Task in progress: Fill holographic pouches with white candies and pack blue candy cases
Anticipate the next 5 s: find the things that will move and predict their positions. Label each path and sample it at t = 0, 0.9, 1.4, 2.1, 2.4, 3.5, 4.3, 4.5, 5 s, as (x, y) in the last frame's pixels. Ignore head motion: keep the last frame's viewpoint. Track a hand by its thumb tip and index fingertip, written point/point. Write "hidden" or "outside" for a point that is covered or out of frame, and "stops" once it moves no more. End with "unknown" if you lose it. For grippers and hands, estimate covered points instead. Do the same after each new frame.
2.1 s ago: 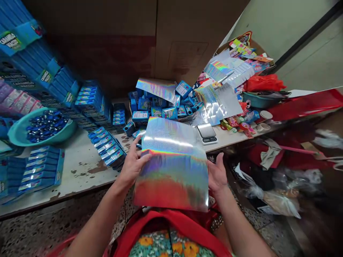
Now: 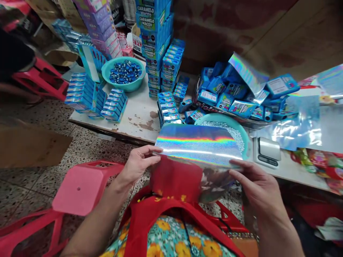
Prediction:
holographic sticker sheet: (197, 156) (166, 202) (161, 171) (203, 151) (216, 144) (210, 127) (210, 127) (210, 127) (207, 134)
left hand: (163, 159)/(163, 151) (165, 187)/(171, 181) (141, 153)/(140, 153) (218, 139)/(215, 136) (234, 128)/(228, 132) (194, 107)/(196, 111) (156, 107)/(156, 107) (181, 89)/(178, 90) (225, 122)/(222, 125)
right hand: (230, 172)/(230, 161) (171, 186)/(168, 179) (185, 162)/(181, 163) (235, 139)/(227, 137) (238, 133)/(234, 126) (202, 107)/(203, 111) (171, 98)/(171, 93) (201, 104)/(199, 99) (232, 127)/(231, 122)

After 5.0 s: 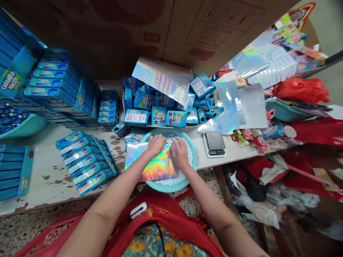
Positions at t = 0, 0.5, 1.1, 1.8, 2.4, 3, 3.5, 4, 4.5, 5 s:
holographic sticker sheet: (153, 161) (153, 161) (138, 169) (134, 173) (134, 173) (134, 173) (134, 173) (141, 170) (145, 168) (145, 166)
blue tray of candy cases: (83, 161) (83, 161) (83, 161) (83, 161) (83, 161) (80, 170) outside outside stops
holographic sticker strip: hidden (173, 155) (158, 155) (85, 152) (71, 145) hidden hidden hidden hidden hidden
left hand: (166, 143)/(165, 144) (166, 142)/(166, 143) (160, 172)/(159, 150) (71, 157)/(78, 150) (51, 150)/(53, 146) (22, 182)/(66, 161) outside (148, 151)/(147, 146) (156, 145)/(155, 147) (156, 148)/(158, 138)
right hand: (173, 147)/(172, 141) (176, 158)/(175, 158) (159, 153)/(162, 154) (90, 144)/(96, 146) (65, 134)/(79, 122) unknown

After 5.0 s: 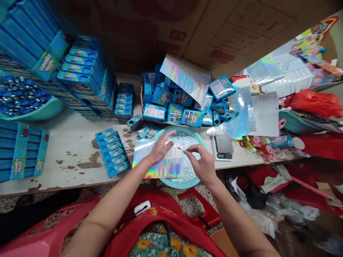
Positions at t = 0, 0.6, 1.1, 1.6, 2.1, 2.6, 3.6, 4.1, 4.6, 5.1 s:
holographic sticker sheet: (159, 159) (156, 162) (156, 162) (160, 159) (162, 159) (165, 160) (169, 158) (169, 158) (169, 158) (185, 154)
holographic sticker strip: (181, 148) (108, 177) (111, 173) hidden hidden hidden hidden hidden hidden hidden
holographic sticker strip: hidden hidden hidden hidden hidden (185, 153) (114, 170) (110, 165) hidden hidden
left hand: (176, 142)/(178, 133) (102, 179)/(104, 176) (106, 182)/(106, 174) (156, 144)/(156, 140) (170, 141)/(171, 144) (177, 145)/(178, 135) (108, 172)/(112, 168) (102, 167)/(104, 165) (109, 164)/(101, 156) (174, 147)/(172, 147)
right hand: (187, 152)/(188, 152) (115, 171)/(114, 172) (117, 170)/(115, 169) (158, 162)/(154, 160) (172, 153)/(175, 143) (190, 154)/(190, 154) (119, 171)/(121, 171) (115, 160)/(120, 159) (124, 156)/(125, 153) (159, 168)/(159, 166)

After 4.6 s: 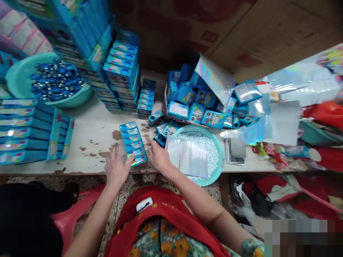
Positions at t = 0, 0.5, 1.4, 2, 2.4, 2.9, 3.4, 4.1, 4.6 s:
holographic sticker sheet: (188, 156) (202, 153) (181, 158) (184, 157) (184, 157) (180, 155) (179, 159) (185, 158) (185, 158)
left hand: (135, 154)/(125, 146) (193, 145)/(192, 145) (191, 141)/(189, 143) (153, 150)/(156, 149) (126, 147)/(126, 146) (169, 137)/(169, 135) (186, 139)/(185, 141) (152, 147)/(154, 149) (126, 144)/(125, 142)
right hand: (150, 148)/(149, 145) (187, 162)/(185, 160) (205, 155)/(204, 154) (161, 147)/(161, 148) (137, 144)/(139, 142) (192, 142)/(192, 135) (188, 152)/(189, 144) (159, 144)/(159, 145) (135, 137)/(137, 134)

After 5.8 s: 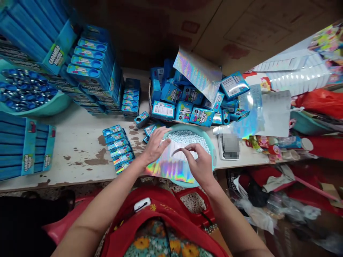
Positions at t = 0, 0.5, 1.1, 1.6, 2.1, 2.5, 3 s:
holographic sticker sheet: (171, 161) (168, 158) (168, 158) (168, 158) (167, 159) (168, 163) (165, 165)
holographic sticker strip: (177, 151) (108, 141) (112, 137) hidden hidden hidden hidden
left hand: (171, 140)/(173, 131) (101, 145)/(104, 140) (105, 138)/(103, 135) (162, 141)/(161, 136) (163, 142)/(161, 137) (162, 142)/(161, 136) (159, 149)/(160, 135)
right hand: (186, 149)/(186, 151) (115, 138)/(116, 139) (127, 136)/(124, 130) (166, 149)/(169, 139) (166, 147)/(169, 139) (169, 151)/(170, 151) (162, 146)/(167, 148)

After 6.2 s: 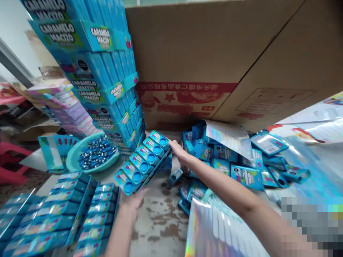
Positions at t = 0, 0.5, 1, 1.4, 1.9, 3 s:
holographic sticker sheet: (222, 232) (222, 232) (222, 232) outside (235, 253) outside

